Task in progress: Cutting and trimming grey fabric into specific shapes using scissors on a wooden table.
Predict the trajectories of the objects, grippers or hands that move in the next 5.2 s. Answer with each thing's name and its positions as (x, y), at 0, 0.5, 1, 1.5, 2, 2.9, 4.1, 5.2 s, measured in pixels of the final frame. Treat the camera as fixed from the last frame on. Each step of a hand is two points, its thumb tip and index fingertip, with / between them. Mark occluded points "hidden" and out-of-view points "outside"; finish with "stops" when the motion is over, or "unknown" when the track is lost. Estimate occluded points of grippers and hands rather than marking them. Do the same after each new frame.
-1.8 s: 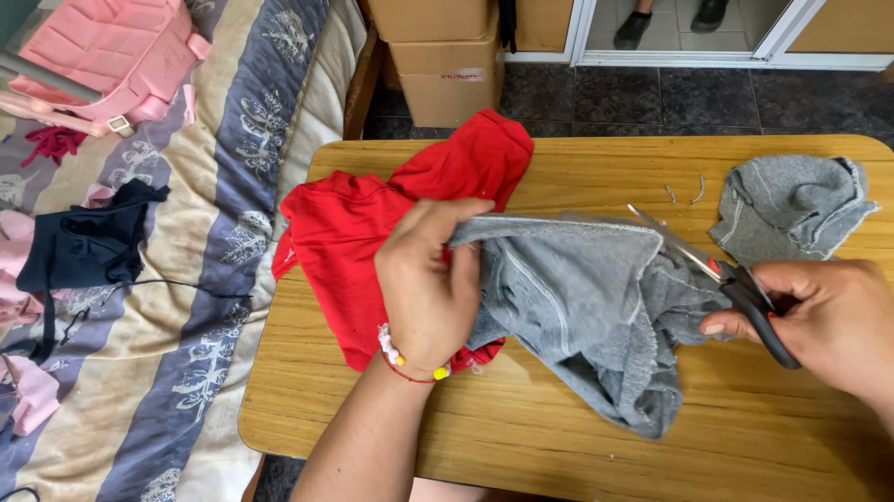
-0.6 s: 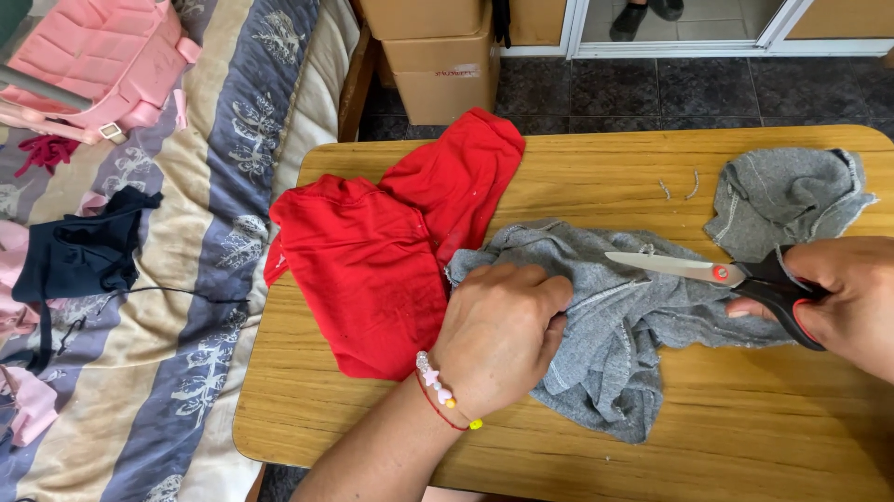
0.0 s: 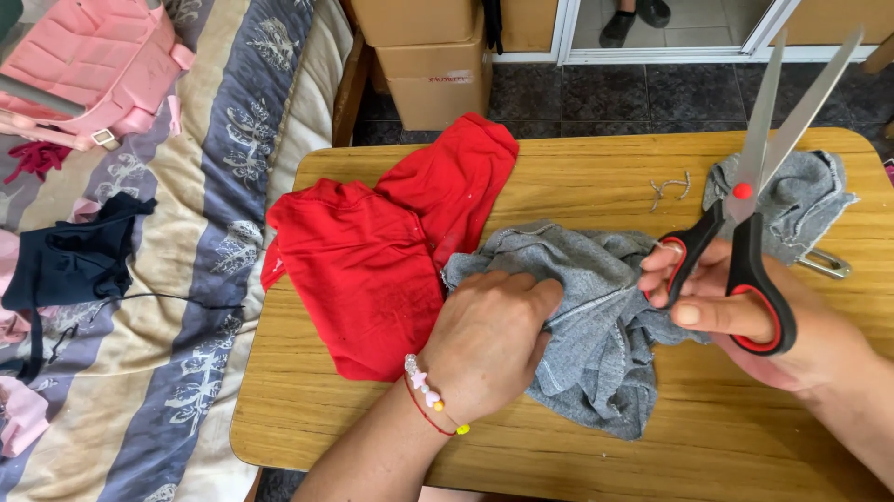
black and red handled scissors: (742, 195) (728, 205) (716, 198) (715, 199) (691, 213) (678, 216) (679, 215) (699, 214)
left hand: (535, 336)/(538, 320) (541, 334)/(538, 315) (543, 339)/(533, 316) (515, 284)/(513, 289) (528, 282)/(544, 273) (508, 263)/(520, 260) (505, 259)/(521, 263) (530, 272)/(539, 271)
right hand: (681, 315)/(654, 269) (631, 301)/(642, 265) (634, 289)/(649, 261) (634, 292)/(650, 272) (625, 300)/(637, 271) (622, 295)/(632, 279) (624, 298)/(636, 276) (630, 293)/(643, 271)

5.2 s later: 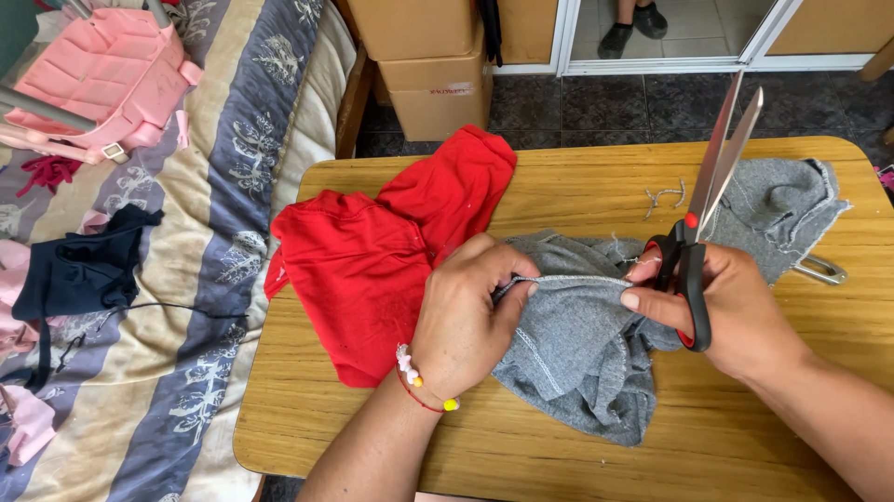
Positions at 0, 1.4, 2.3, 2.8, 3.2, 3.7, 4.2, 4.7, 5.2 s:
black and red handled scissors: (691, 223) (725, 225) (685, 226) (682, 239) (687, 238) (676, 245) (675, 250) (668, 247) (656, 302)
large grey garment: (578, 329) (576, 331) (579, 337) (583, 340) (582, 342) (582, 345) (585, 345) (584, 347) (579, 341)
left hand: (526, 281)/(534, 280) (540, 288)/(546, 293) (539, 294)/(557, 290) (573, 309)/(558, 301) (582, 312)/(590, 307) (604, 327)/(587, 311) (602, 320)/(601, 302) (601, 319)/(585, 315) (592, 316)/(580, 311)
right hand: (626, 301)/(638, 279) (633, 311)/(646, 282) (614, 314)/(625, 288) (613, 314)/(620, 293) (616, 314)/(622, 294) (606, 318)/(612, 298) (604, 321)/(614, 305) (602, 327)/(610, 306) (667, 370)/(698, 329)

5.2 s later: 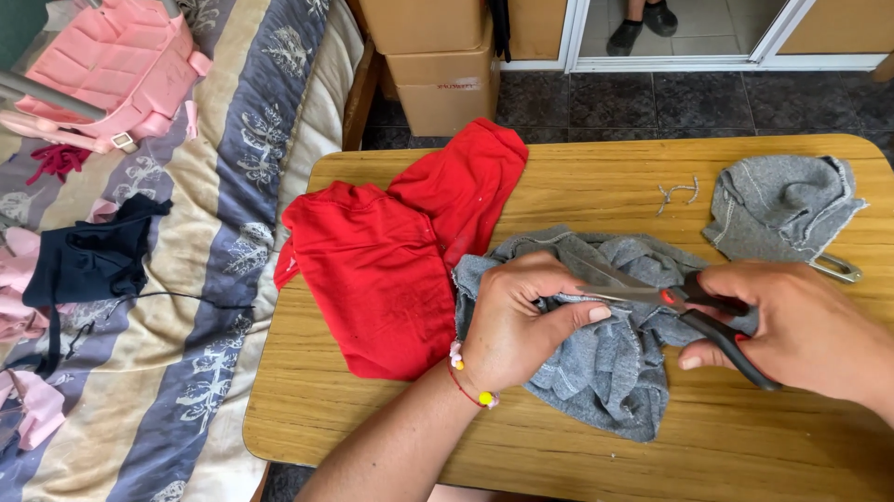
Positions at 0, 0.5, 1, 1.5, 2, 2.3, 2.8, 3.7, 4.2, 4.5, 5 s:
black and red handled scissors: (668, 298) (665, 317) stops
right hand: (678, 366)/(710, 326) (691, 376)/(747, 339) (688, 366)/(751, 335) (688, 355)/(759, 334) (685, 368)/(743, 338) (690, 365)/(759, 339) (691, 365)/(753, 339) (687, 359)/(752, 336) (691, 354)/(764, 337) (688, 359)/(748, 334) (688, 352)/(760, 334)

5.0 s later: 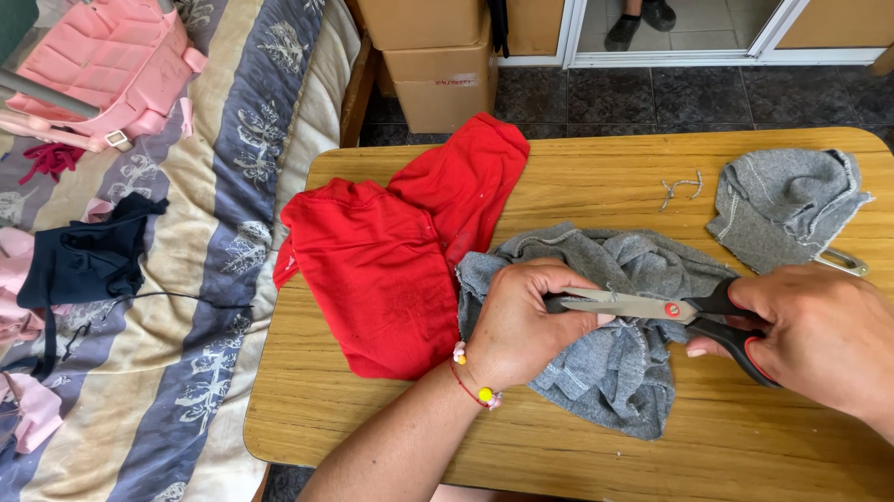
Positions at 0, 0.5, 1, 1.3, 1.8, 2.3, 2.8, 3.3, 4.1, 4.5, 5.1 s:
black and red handled scissors: (672, 310) (671, 309) (730, 214) (675, 232) (723, 231) (720, 243) (680, 270) (746, 221) (720, 241) (712, 240) (701, 248)
left hand: (611, 317)/(607, 301) (607, 318)/(603, 298) (617, 311)/(606, 298) (605, 307)/(598, 299) (566, 289)/(573, 286) (595, 289)/(600, 289) (591, 292)/(596, 294) (542, 302)/(593, 264) (565, 310)/(602, 294) (594, 292)/(598, 278) (572, 282)/(587, 286)
right hand: (691, 348)/(765, 331) (687, 357)/(758, 331) (669, 328)/(649, 291) (617, 314)/(625, 296) (647, 302)/(654, 282) (630, 319)/(636, 289) (609, 329)/(617, 306) (642, 289)/(653, 277) (623, 311)/(637, 298) stops

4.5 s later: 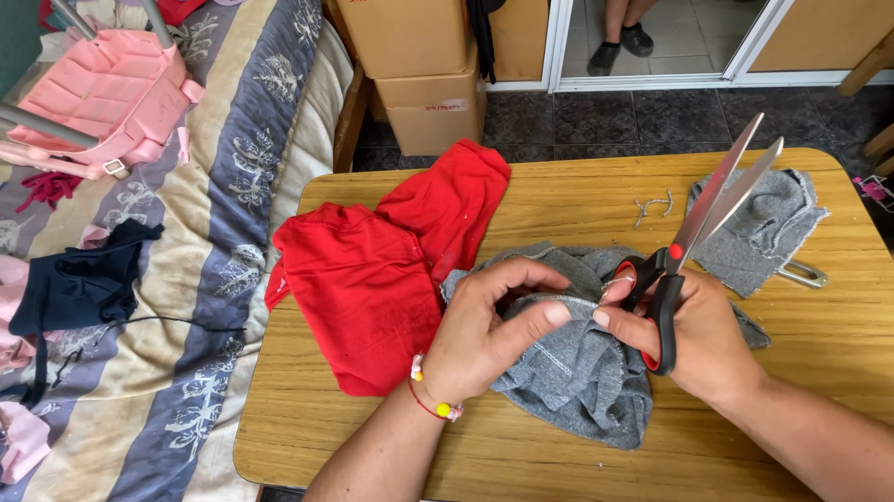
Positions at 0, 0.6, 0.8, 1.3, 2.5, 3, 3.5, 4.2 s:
black and red handled scissors: (676, 252) (667, 261) (667, 258) (665, 265) (650, 274) (638, 321) stops
left hand: (562, 303)/(568, 290) (543, 295)/(557, 298) (561, 301)/(555, 302) (571, 305)/(581, 312) (583, 321)/(581, 310) (580, 325)/(577, 307) (576, 320)/(569, 308) (575, 317)/(570, 309)
right hand: (596, 317)/(611, 306) (599, 321)/(606, 308) (596, 323)/(604, 308) (593, 325)/(604, 310) (625, 350)/(633, 305) (660, 386)/(715, 340) (661, 370)/(726, 338) (655, 380)/(705, 332)

